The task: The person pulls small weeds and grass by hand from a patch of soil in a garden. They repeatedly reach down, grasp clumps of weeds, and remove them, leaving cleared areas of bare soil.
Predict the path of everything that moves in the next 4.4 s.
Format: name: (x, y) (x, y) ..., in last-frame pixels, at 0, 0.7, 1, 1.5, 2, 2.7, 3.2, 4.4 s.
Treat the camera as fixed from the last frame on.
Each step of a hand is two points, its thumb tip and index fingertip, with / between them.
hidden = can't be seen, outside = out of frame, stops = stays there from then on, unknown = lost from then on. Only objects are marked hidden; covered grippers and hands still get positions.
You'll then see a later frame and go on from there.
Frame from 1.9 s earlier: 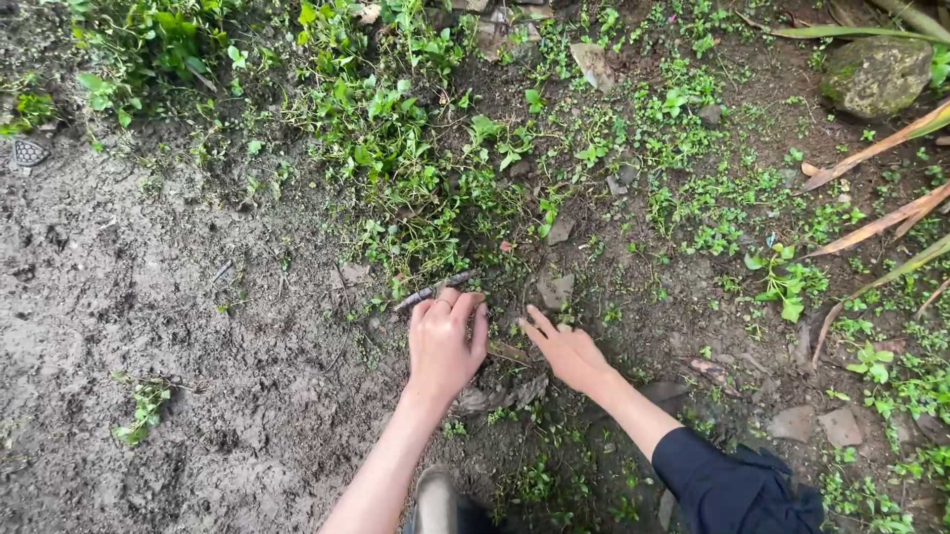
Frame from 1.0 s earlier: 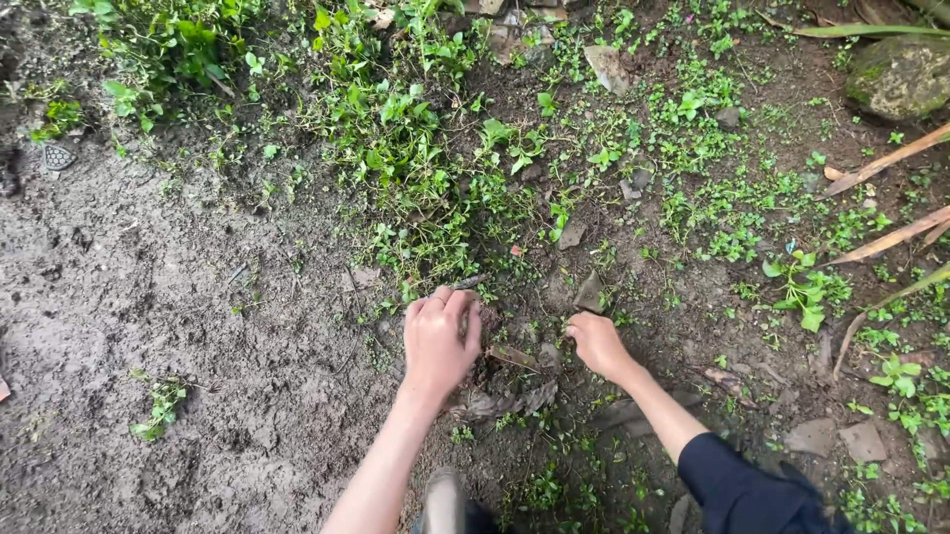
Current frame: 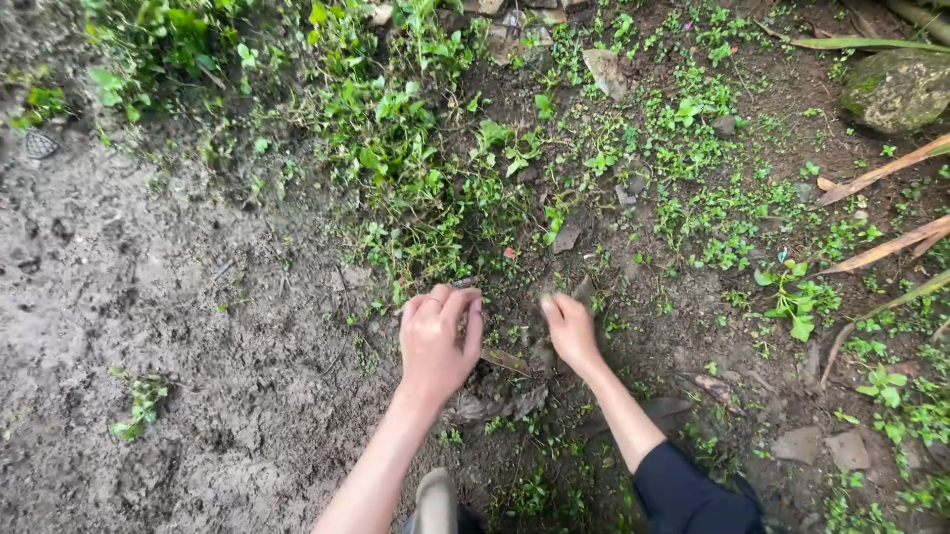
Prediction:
left hand: (476, 307)/(482, 301) (508, 317)/(514, 312) (507, 314)/(512, 308) (514, 317)/(517, 313) (528, 325)/(531, 323) (542, 352)/(543, 355) (524, 348)/(527, 348) (553, 363)/(557, 358)
right hand: (543, 312)/(537, 319) (661, 312)/(661, 314) (643, 324)/(636, 321) (616, 325)/(619, 333) (569, 281)/(556, 246) (594, 277)/(583, 272) (561, 316)/(576, 275) (533, 442)/(536, 413)

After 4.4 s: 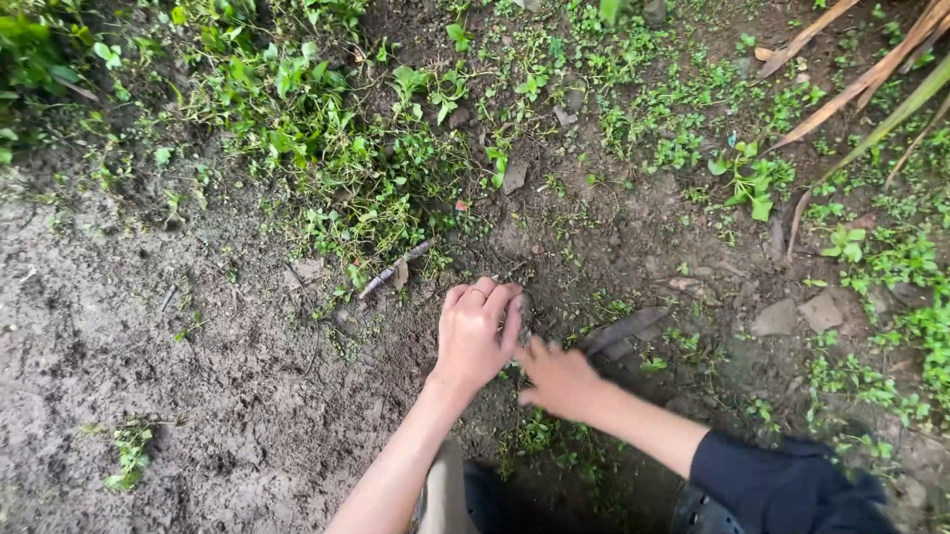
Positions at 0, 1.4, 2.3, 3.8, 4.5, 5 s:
small bunch of green weeds: (543, 433) (543, 433) (543, 433) (538, 420) (518, 428) (575, 339)
left hand: (516, 301)/(518, 295) (504, 312)/(502, 307) (511, 419)/(501, 412) (498, 418)/(493, 405) (457, 436)/(455, 425) (468, 440)/(463, 429)
right hand: (519, 379)/(518, 351) (551, 251)/(545, 264) (492, 296)/(499, 277) (555, 415)/(549, 410) (521, 434)/(525, 405) (578, 346)/(587, 350)

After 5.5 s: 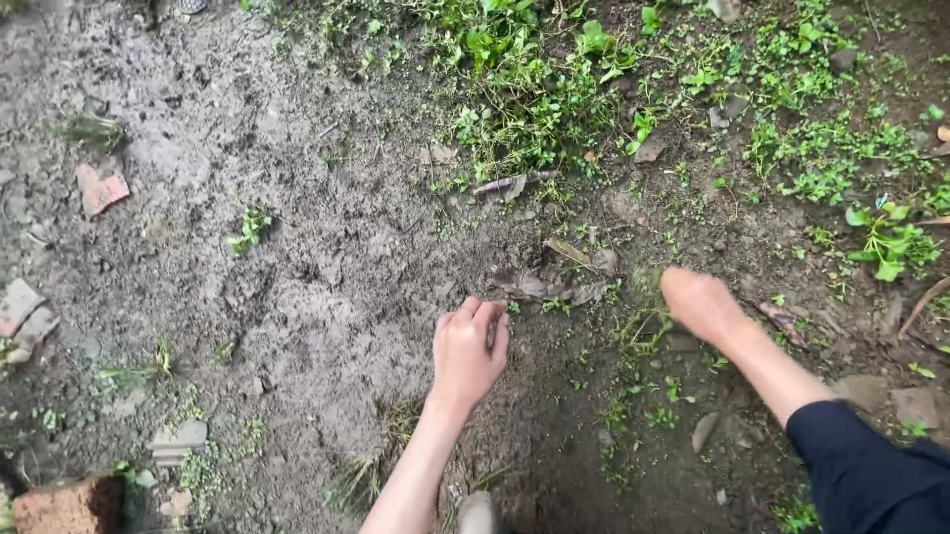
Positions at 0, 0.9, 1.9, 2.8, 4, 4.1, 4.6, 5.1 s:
left hand: (505, 326)/(505, 316) (583, 338)/(584, 330) (538, 319)/(541, 314) (579, 338)/(579, 330) (587, 354)/(588, 346) (587, 355)/(588, 346) (598, 361)/(598, 353) (611, 358)/(611, 349)
right hand: (677, 290)/(679, 284) (622, 374)/(634, 368) (595, 183)/(613, 143) (642, 383)/(635, 392) (609, 404)/(618, 406) (622, 397)/(624, 399) (760, 321)/(743, 313) (700, 371)/(697, 378)

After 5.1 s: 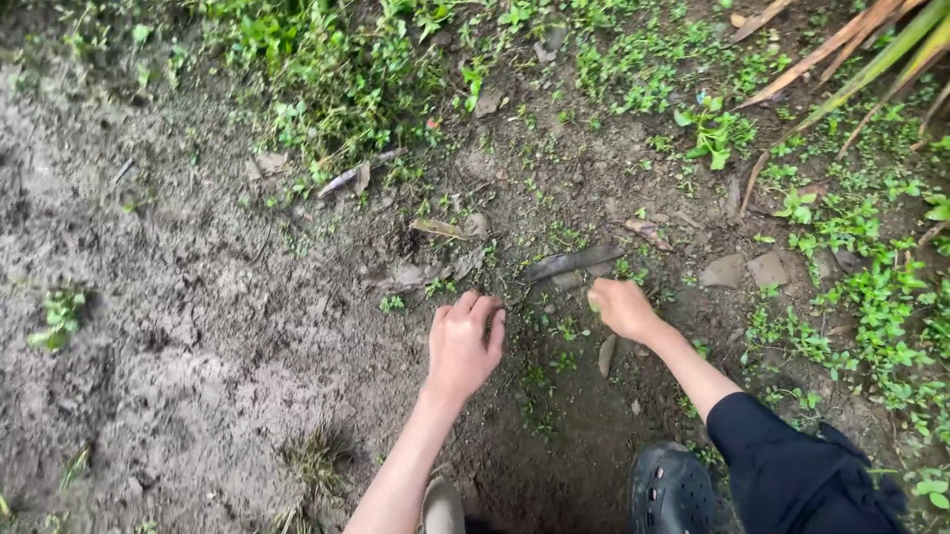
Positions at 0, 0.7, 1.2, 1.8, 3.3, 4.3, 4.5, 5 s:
long dark dead leaf: (573, 263) (573, 263) (573, 263) (573, 263) (573, 263) (339, 52) (252, 70) (252, 70)
small leafy weed sprig: (595, 301) (598, 305) (600, 308) (638, 240) (651, 260) (420, 35) hidden hidden
left hand: (499, 319)/(499, 309) (591, 293)/(592, 274) (537, 285)/(552, 267) (619, 312)/(614, 299) (578, 304)/(575, 292) (488, 342)/(488, 331) (471, 356)/(474, 345) (509, 351)/(514, 344)
right hand: (595, 299)/(595, 306) (696, 323)/(697, 318) (611, 309)/(597, 291) (644, 261)/(633, 261) (670, 269)/(654, 259) (454, 106)/outside (503, 242)/(507, 247) (577, 331)/(584, 322)

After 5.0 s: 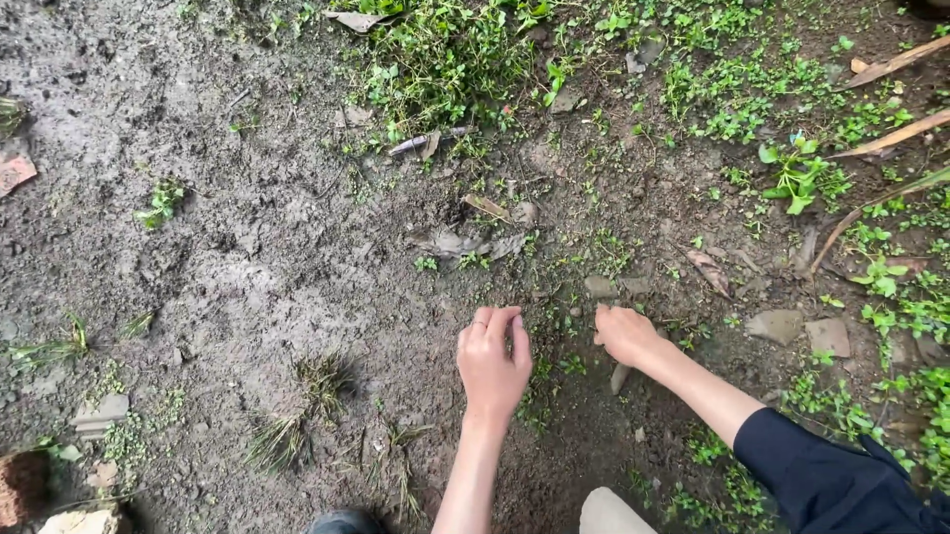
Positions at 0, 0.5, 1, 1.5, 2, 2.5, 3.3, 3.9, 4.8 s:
left hand: (514, 321)/(520, 315) (518, 327)/(523, 322) (526, 335)/(531, 329) (529, 332)/(534, 327) (528, 335)/(533, 329) (523, 337)/(528, 332) (519, 322)/(523, 317) (498, 325)/(502, 320) (503, 339)/(505, 333)
right hand: (595, 338)/(605, 331) (614, 275)/(600, 276) (595, 327)/(599, 340) (624, 303)/(622, 309) (591, 335)/(604, 330) (599, 322)/(607, 326) (684, 252)/(696, 267) (545, 230)/(548, 215) (565, 329)/(558, 336)

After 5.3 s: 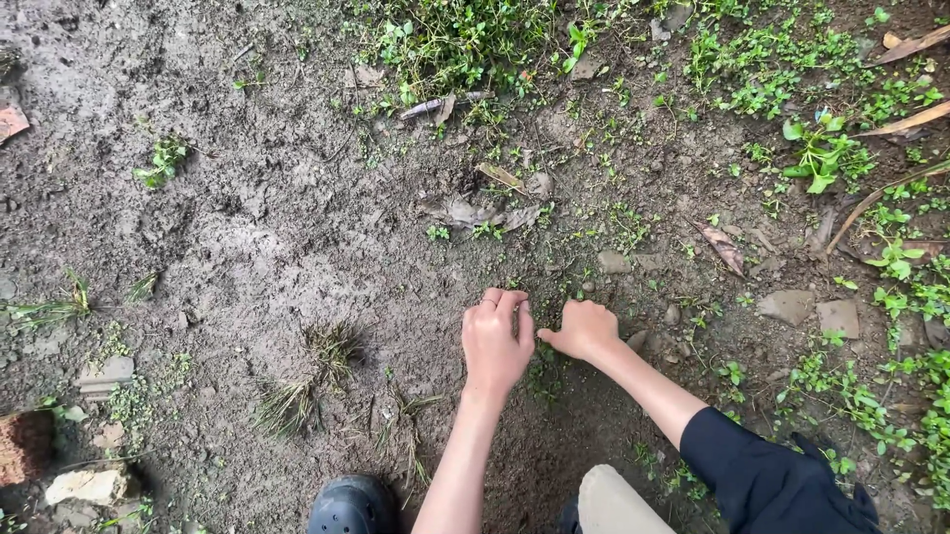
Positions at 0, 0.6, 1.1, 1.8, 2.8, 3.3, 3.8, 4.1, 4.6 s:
left hand: (522, 308)/(526, 304) (526, 309)/(528, 304) (525, 310)/(526, 304) (535, 305)/(537, 300) (518, 308)/(519, 303) (523, 328)/(521, 307) (507, 305)/(513, 296) (508, 305)/(513, 297) (526, 310)/(529, 303)
right hand: (539, 336)/(571, 326) (559, 333)/(577, 315) (555, 312)/(567, 321) (587, 268)/(582, 261) (568, 255)/(581, 257) (594, 238)/(588, 248) (555, 206)/(563, 193) (551, 347)/(569, 340) (559, 335)/(574, 343)

